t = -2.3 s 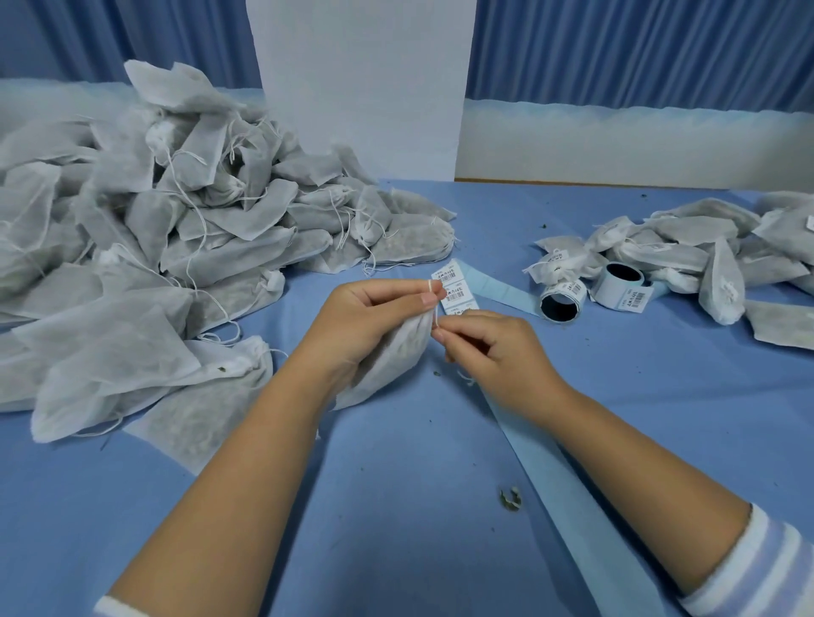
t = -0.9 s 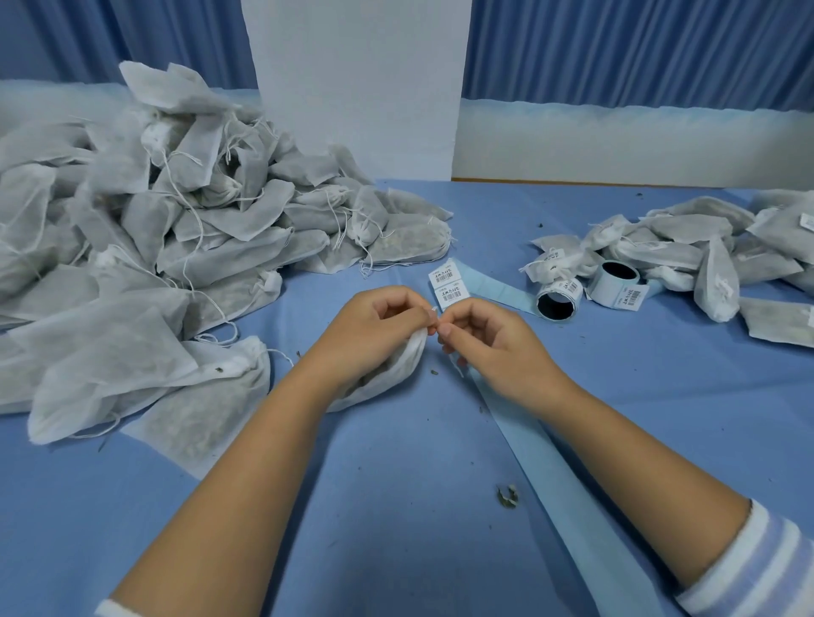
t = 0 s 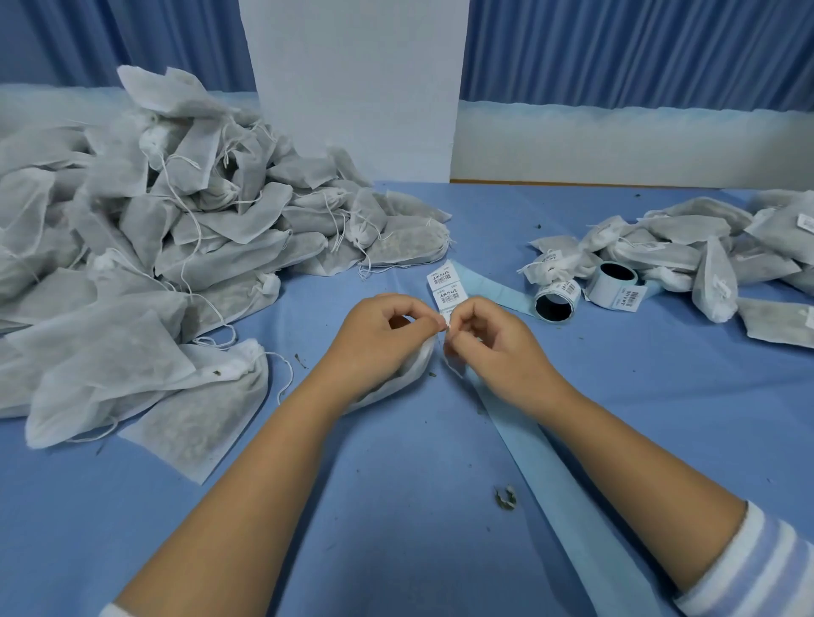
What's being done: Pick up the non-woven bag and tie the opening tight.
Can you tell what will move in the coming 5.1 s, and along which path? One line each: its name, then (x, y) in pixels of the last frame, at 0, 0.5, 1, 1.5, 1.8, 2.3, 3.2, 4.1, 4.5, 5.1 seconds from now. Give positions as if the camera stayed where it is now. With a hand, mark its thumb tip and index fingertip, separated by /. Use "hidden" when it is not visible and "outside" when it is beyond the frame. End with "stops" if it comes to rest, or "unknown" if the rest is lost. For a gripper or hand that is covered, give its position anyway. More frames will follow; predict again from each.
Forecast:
white non-woven drawstring bag: (397, 373) (395, 375) (383, 375) (383, 381) (382, 378) (391, 384) (400, 383) (420, 348) (427, 345) (414, 367)
left hand: (437, 320)/(438, 331) (432, 326)/(431, 339) (428, 321)/(430, 329) (443, 320)/(449, 330) (432, 314)/(442, 325) (426, 330)/(455, 339) (441, 322)/(441, 341) (398, 276)/(401, 304) (432, 304)/(423, 314) (436, 326)/(419, 337)
right hand: (446, 334)/(453, 333) (439, 334)/(430, 324) (440, 331)/(435, 333) (449, 328)/(449, 323) (442, 331)/(438, 321) (448, 318)/(445, 317) (476, 290)/(467, 296) (426, 334)/(422, 329) (434, 329)/(426, 325) (469, 343)/(458, 336)

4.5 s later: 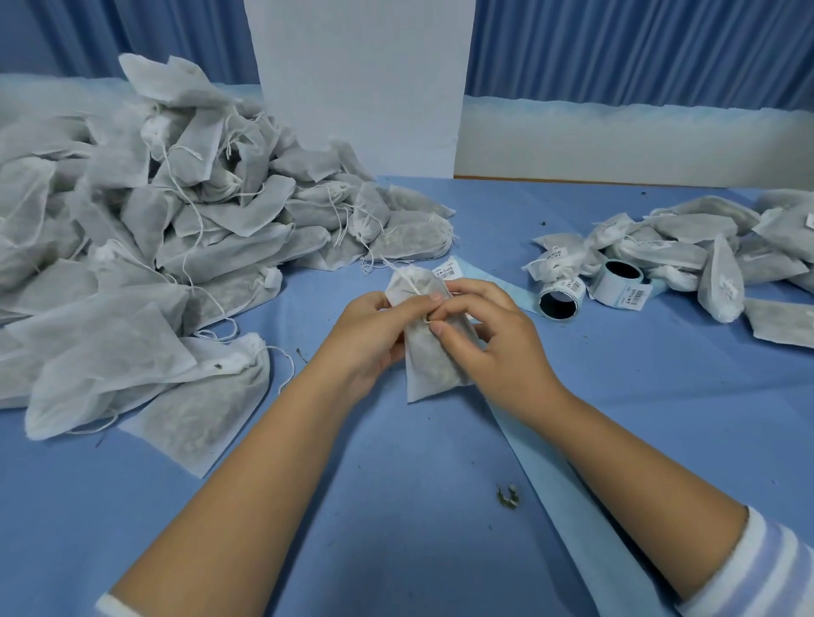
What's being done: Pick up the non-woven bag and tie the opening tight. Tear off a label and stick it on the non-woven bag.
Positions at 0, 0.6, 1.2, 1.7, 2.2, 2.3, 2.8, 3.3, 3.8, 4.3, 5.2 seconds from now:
white non-woven drawstring bag: (430, 341) (416, 363) (417, 401) (418, 401) (418, 402) (418, 401) (405, 384) (363, 343) (384, 374) (399, 374) (426, 364)
white barcode label: hidden hidden (469, 341) (472, 341) (475, 333) (485, 326) (491, 294) (491, 272) (455, 268) (499, 229) (451, 245)
left hand: (435, 300)/(426, 309) (440, 323)/(422, 333) (450, 366)/(441, 366) (452, 367)/(466, 340) (454, 368)/(468, 336) (453, 370)/(466, 335) (439, 346)/(439, 346) (378, 315)/(400, 306) (411, 350)/(431, 344) (429, 336)/(421, 344) (438, 336)/(443, 328)
right hand: (437, 325)/(430, 320) (472, 340)/(461, 333) (473, 342)/(469, 325) (473, 347)/(474, 333) (485, 328)/(487, 330) (494, 318)/(494, 323) (504, 302)/(505, 298) (498, 305)/(498, 276) (443, 328)/(449, 272) (472, 298)/(496, 241) (471, 325)/(451, 260)

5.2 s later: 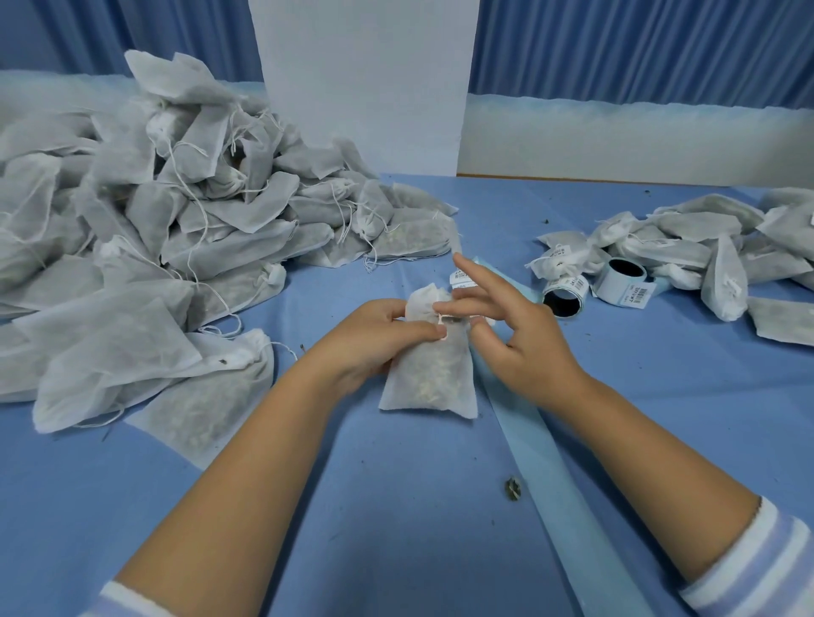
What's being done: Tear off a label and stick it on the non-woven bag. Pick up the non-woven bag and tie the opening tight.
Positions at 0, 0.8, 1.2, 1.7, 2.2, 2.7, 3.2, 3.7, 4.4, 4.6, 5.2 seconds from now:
white non-woven drawstring bag: (430, 360) (433, 357) (429, 357) (434, 366) (436, 359) (441, 355) (408, 331) (681, 262) stops
white non-woven drawstring bag: (203, 406) (203, 406) (203, 406) (203, 406) (203, 406) (203, 406) (203, 406) (203, 406) (172, 413) (173, 411) (362, 387)
white barcode label: (455, 242) (483, 257) (448, 312) (451, 323) (448, 311) (450, 312) (396, 286) (672, 256) stops
left hand: (442, 333)/(447, 325) (443, 331)/(430, 329) (440, 328)/(427, 322) (449, 343)/(439, 330) (435, 285)/(435, 314) (434, 283)/(423, 314) (365, 271)/(378, 307) (371, 290)/(375, 293) (293, 337)/(299, 321) (288, 330)/(297, 315) (418, 321)/(438, 295)
right hand: (475, 322)/(455, 256) (489, 274)/(492, 264) (457, 306)/(446, 309) (449, 322)/(462, 323) (453, 303)/(449, 300) (448, 315)/(438, 314) (426, 344)/(429, 334) (474, 303)/(468, 264) (435, 346)/(411, 331) (429, 356)/(403, 345) (419, 337)/(414, 321)

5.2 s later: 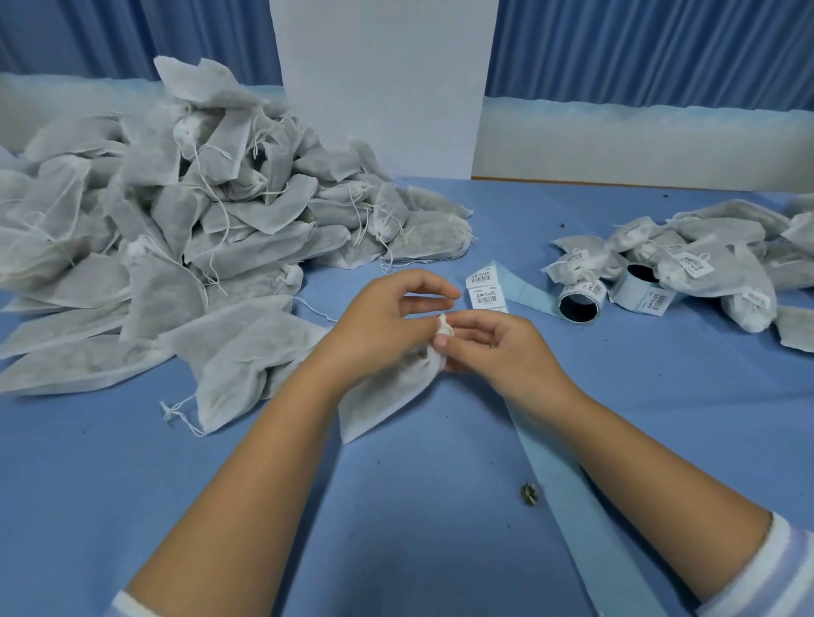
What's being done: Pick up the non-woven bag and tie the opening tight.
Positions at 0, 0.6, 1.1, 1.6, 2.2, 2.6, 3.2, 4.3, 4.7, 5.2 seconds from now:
white non-woven drawstring bag: (388, 388) (425, 366) (424, 384) (436, 392) (416, 403) (413, 403) (411, 373) (396, 372) (401, 370) (397, 380)
white non-woven drawstring bag: (295, 343) (295, 343) (364, 339) (322, 325) (309, 333) stops
left hand: (435, 324)/(456, 298) (429, 307)/(412, 337) (389, 298)/(345, 332) (333, 294)/(322, 277) (472, 363)/(460, 307) (456, 346)/(469, 298) (458, 330)/(452, 308) (463, 331)/(474, 335) (446, 311)/(457, 300) (450, 323)/(465, 342)
right hand: (436, 339)/(430, 323) (472, 309)/(458, 305) (446, 343)/(453, 310) (460, 338)/(456, 309) (450, 348)/(444, 336) (458, 334)/(454, 337) (472, 323)/(461, 306) (473, 307)/(467, 309) (463, 327)/(447, 326) (469, 320)/(470, 303)

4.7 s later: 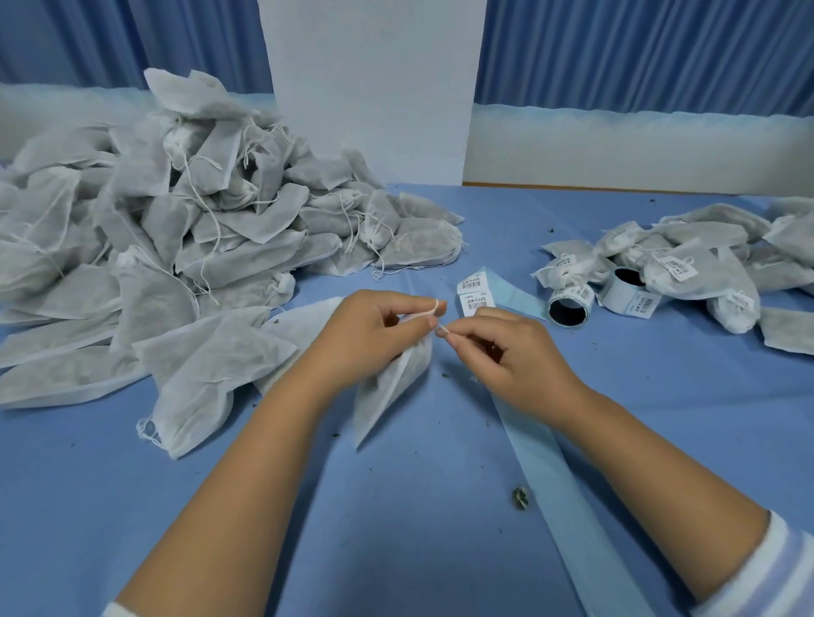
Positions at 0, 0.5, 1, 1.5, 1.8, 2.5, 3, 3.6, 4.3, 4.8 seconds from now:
white non-woven drawstring bag: (390, 378) (385, 388) (387, 392) (380, 405) (379, 406) (383, 400) (385, 399) (392, 407) stops
left hand: (436, 317)/(447, 306) (440, 329)/(455, 348) (445, 323)/(455, 336) (446, 327)/(448, 336) (441, 331)/(443, 341) (444, 328)/(455, 336) (441, 327)/(446, 343) (447, 335)/(466, 352) (443, 331)/(456, 345) (449, 321)/(456, 336)
right hand: (453, 333)/(438, 332) (459, 326)/(460, 310) (448, 335)/(447, 339) (446, 343)/(463, 334) (452, 338)/(445, 340) (457, 338)/(457, 334) (443, 341)/(445, 329) (456, 323)/(449, 325) (487, 299)/(482, 304) (497, 291)/(491, 298)

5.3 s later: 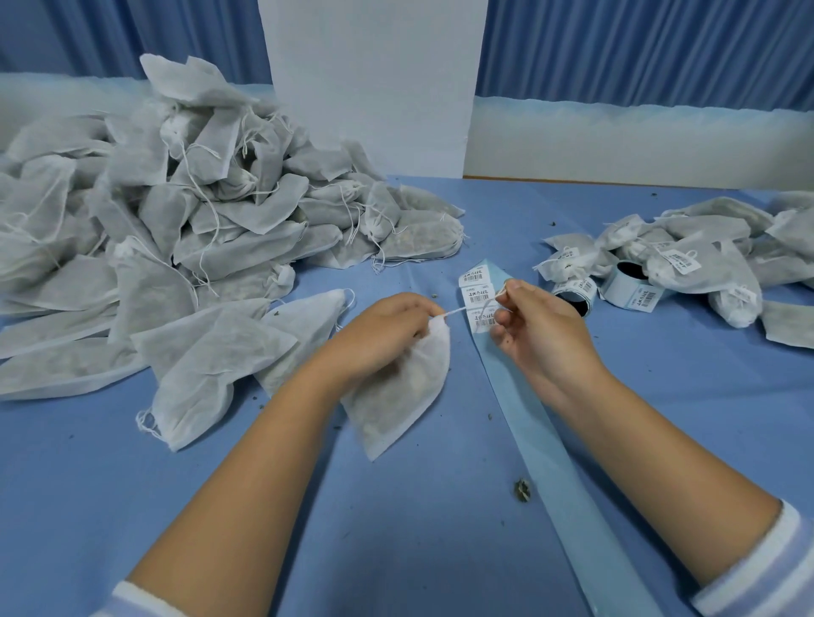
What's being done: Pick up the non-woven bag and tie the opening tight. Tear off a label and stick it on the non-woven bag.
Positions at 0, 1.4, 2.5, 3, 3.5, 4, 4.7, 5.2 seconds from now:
white non-woven drawstring bag: (401, 388) (426, 350) (434, 375) (431, 370) (427, 359) (434, 340) (463, 342) (448, 349)
white barcode label: (482, 321) (482, 321) (486, 341) (481, 342) (480, 334) (493, 280) (515, 247) (462, 318)
light blue label backing strip: (538, 450) (538, 450) (502, 456) (504, 456) (509, 451) (519, 442) stops
left hand: (419, 319)/(447, 321) (436, 325)/(423, 318) (436, 342)/(420, 343) (430, 337)/(422, 341) (423, 330)/(421, 332) (441, 323)/(434, 309) (460, 339)/(461, 334) (447, 331)/(443, 332)
right hand: (506, 282)/(498, 288) (498, 314)/(483, 305) (477, 346)/(478, 333) (481, 340)/(481, 333) (484, 336)/(491, 334) (489, 297)/(494, 280) (507, 267)/(516, 253) (467, 308)/(465, 310)

